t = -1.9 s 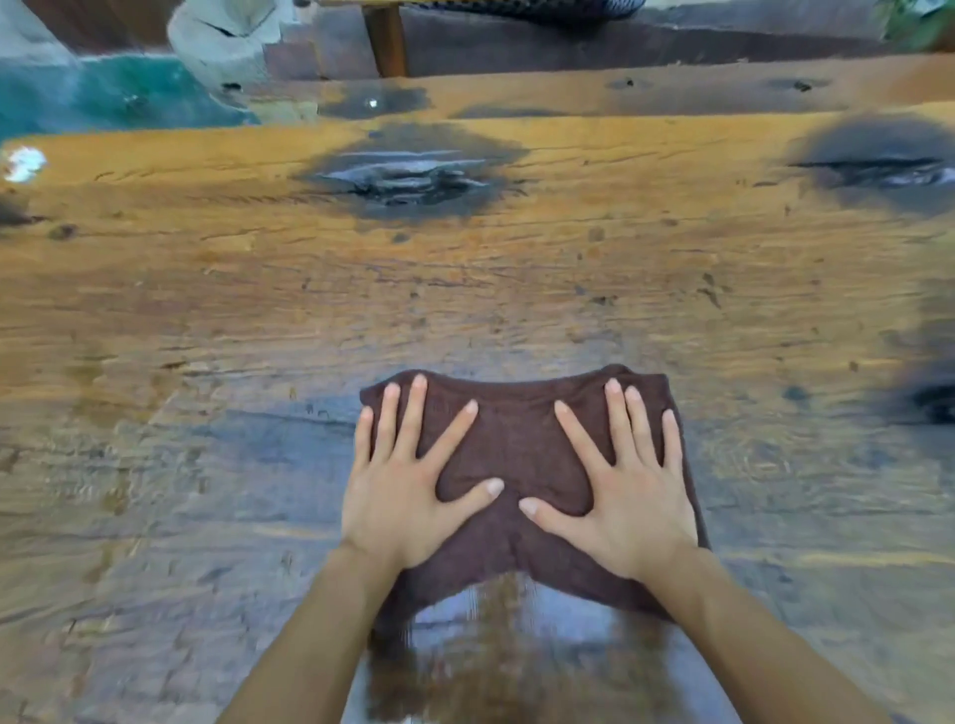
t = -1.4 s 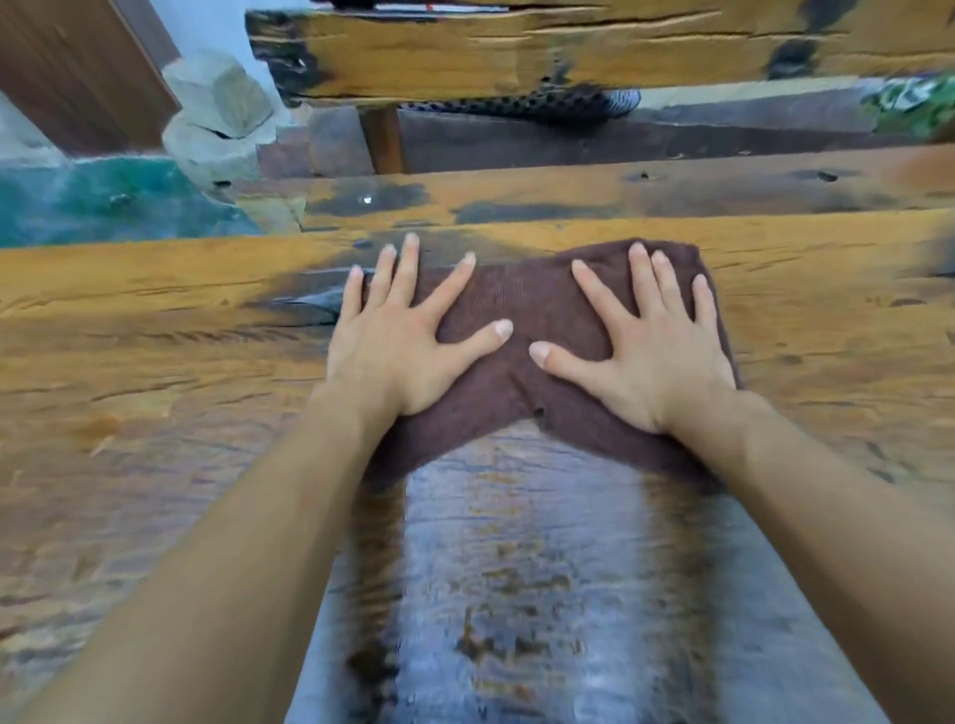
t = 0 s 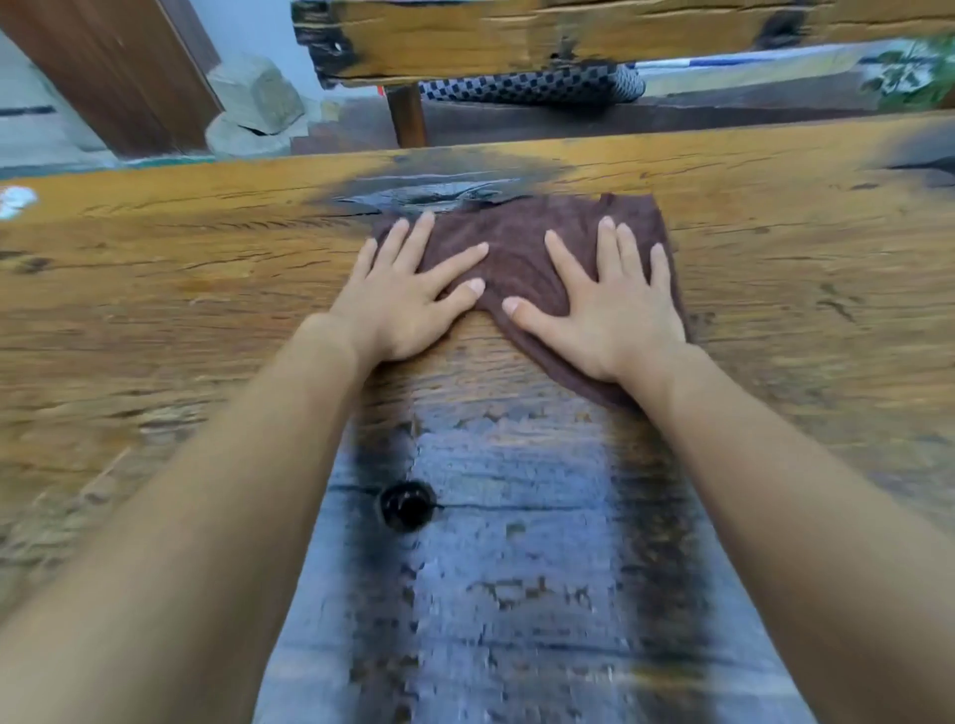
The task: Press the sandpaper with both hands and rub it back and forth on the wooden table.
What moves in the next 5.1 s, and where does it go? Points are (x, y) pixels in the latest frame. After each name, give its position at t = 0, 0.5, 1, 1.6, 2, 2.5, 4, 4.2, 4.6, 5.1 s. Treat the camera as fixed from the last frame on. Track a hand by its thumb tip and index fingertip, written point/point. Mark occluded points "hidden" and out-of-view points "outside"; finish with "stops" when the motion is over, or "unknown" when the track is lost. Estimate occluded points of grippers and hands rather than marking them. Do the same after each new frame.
dark brown cloth: (525, 276) (475, 653) outside outside outside (282, 584) (239, 260) (209, 335) (145, 555) outside
left hand: (480, 284)/(484, 245) (391, 713)/(398, 597) unknown
right hand: (510, 301)/(553, 232) outside/(520, 548) outside unknown

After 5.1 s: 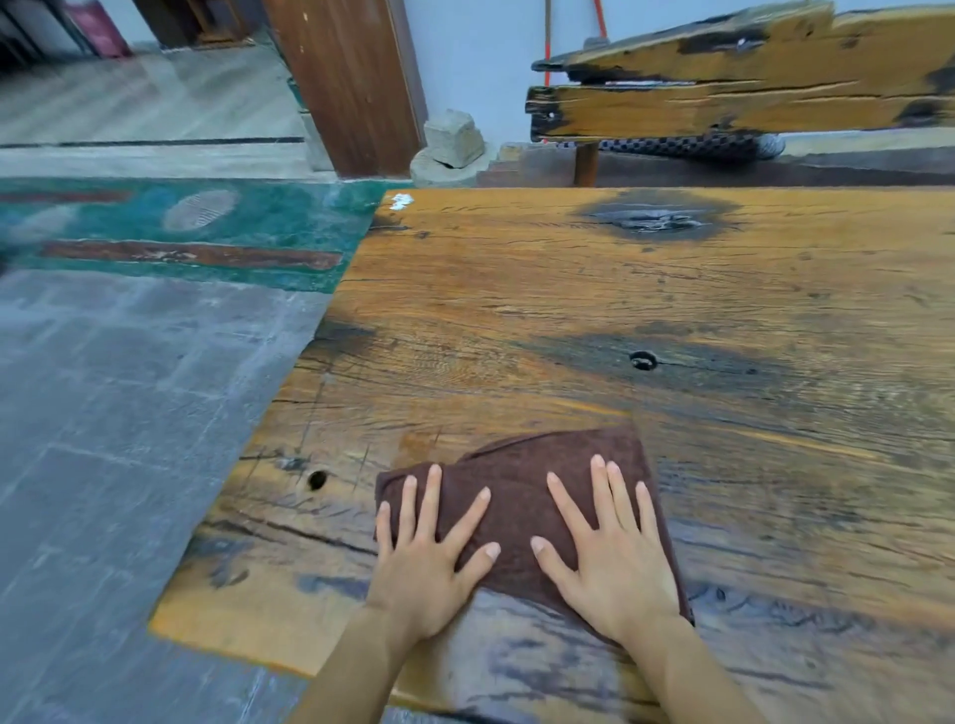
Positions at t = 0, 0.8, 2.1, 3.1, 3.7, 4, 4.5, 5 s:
dark brown cloth: (519, 522) (517, 678) (505, 437) (504, 215) (502, 216) (487, 236) (446, 333) (403, 487)
left hand: (491, 549)/(481, 490) outside/(463, 710) (491, 407)/(450, 375) (490, 187)/(484, 187) (489, 204)/(484, 188) (474, 236)/(470, 213) (427, 339)/(428, 305) (376, 501)/(372, 448)
right hand: (540, 538)/(556, 475) outside/(568, 658) (513, 427)/(539, 382) (508, 200)/(535, 179) (506, 209)/(531, 185) (497, 241)/(520, 214) (456, 345)/(483, 306) (413, 518)/(446, 456)

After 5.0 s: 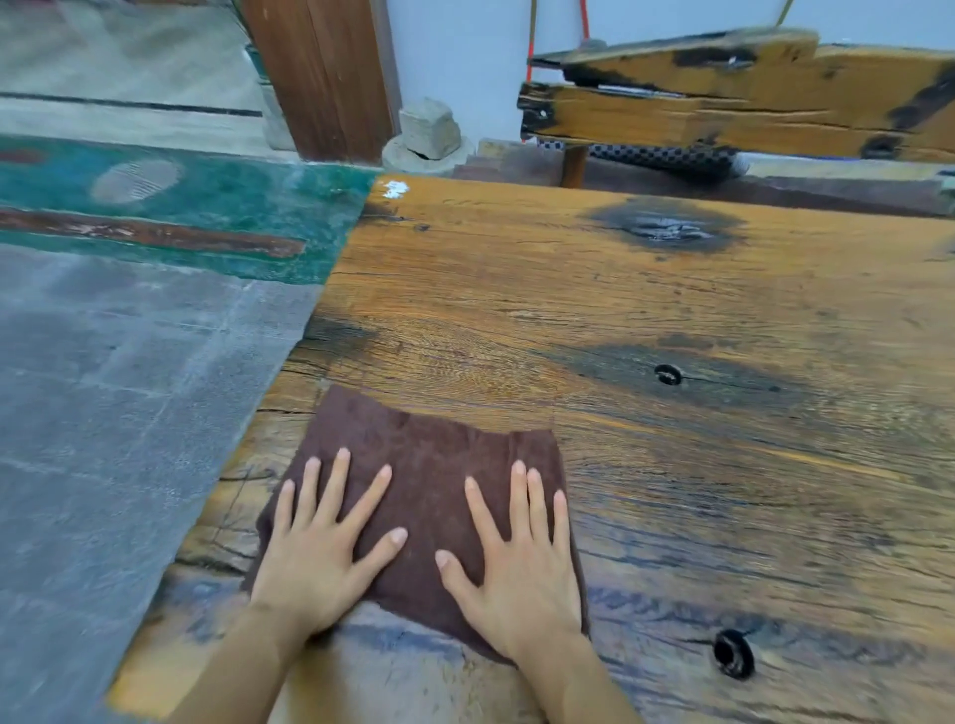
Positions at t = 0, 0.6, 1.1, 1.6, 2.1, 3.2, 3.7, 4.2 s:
dark brown cloth: (425, 515) (397, 653) (406, 620) (414, 491) (444, 349) (463, 208) (446, 233) (413, 310)
left hand: (395, 533)/(385, 469) (369, 708)/(350, 640) (367, 638)/(362, 572) (397, 455)/(394, 412) (432, 315)/(423, 285) (451, 191)/(446, 173) (432, 227)/(430, 203) (398, 301)/(397, 271)
right hand: (440, 553)/(471, 479) outside/(465, 637) (439, 676)/(477, 593) (430, 513)/(481, 459) (462, 349)/(495, 314) (466, 198)/(495, 175) (448, 233)/(478, 206) (417, 315)/(453, 277)

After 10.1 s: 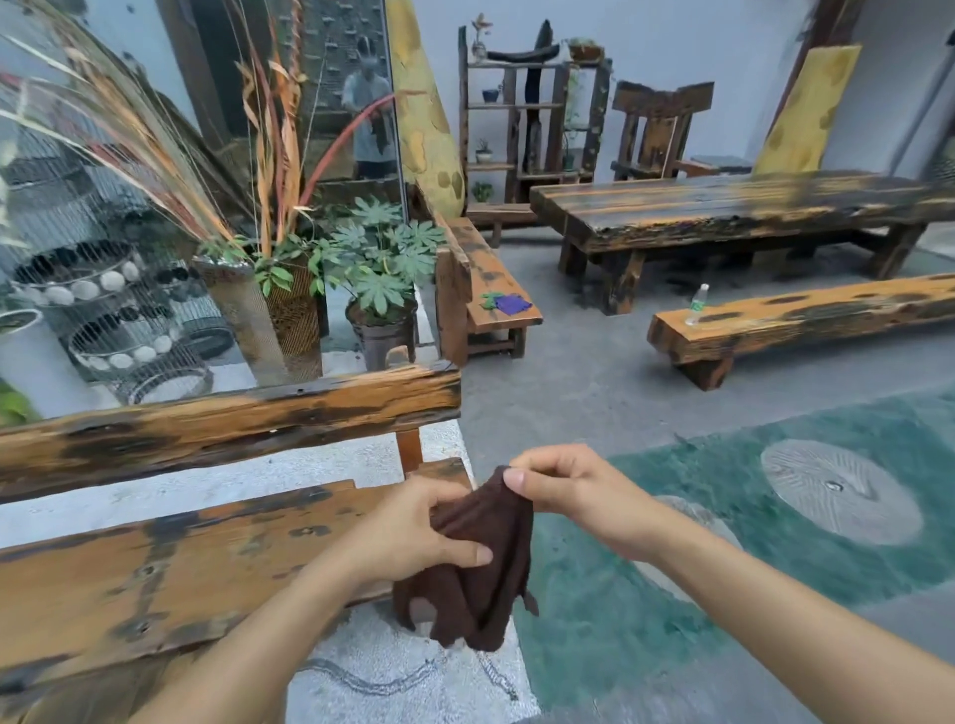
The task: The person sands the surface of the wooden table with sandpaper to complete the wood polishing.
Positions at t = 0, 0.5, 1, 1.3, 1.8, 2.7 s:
dark brown cloth: (480, 564) (530, 400) (458, 437) (342, 394) (395, 399) (436, 472)
left hand: (491, 554)/(481, 529) (495, 451)/(491, 443) (430, 418)/(427, 426) (406, 393)/(404, 399) (361, 372)/(365, 375) (386, 542)/(407, 525)
right hand: (506, 474)/(501, 495) (523, 342)/(531, 347) (527, 341)/(526, 332) (450, 414)/(441, 399) (421, 410)/(419, 408) (490, 496)/(482, 490)

